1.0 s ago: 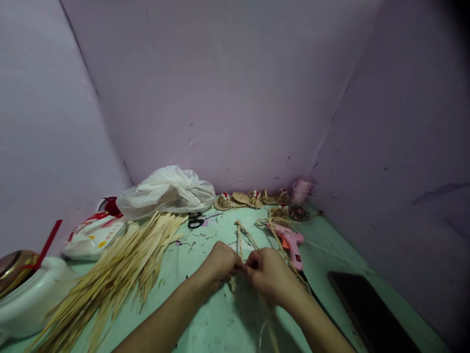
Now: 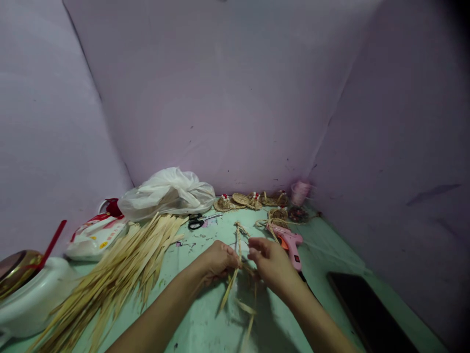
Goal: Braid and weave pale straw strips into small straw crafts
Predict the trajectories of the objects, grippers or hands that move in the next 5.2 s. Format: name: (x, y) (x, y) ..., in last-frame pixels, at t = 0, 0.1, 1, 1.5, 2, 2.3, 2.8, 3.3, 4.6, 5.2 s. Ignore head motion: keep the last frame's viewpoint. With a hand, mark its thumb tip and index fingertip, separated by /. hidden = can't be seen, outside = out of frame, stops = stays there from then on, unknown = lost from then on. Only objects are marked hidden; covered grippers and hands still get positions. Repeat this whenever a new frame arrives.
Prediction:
single pale straw strip: hidden hidden hidden hidden (165, 246) (168, 247) (192, 265) (206, 297) (272, 314) (274, 311)
left hand: (239, 266)/(238, 266) (238, 266)/(238, 267) (161, 233)/(163, 235) (174, 234)/(175, 233) (186, 227)/(186, 232) (187, 225)/(189, 227) (215, 247)/(215, 247) (233, 266)/(229, 274) (243, 271)/(242, 268) (242, 269)/(240, 269)
right hand: (251, 251)/(245, 247) (241, 260)/(237, 267) (239, 262)/(247, 271) stops

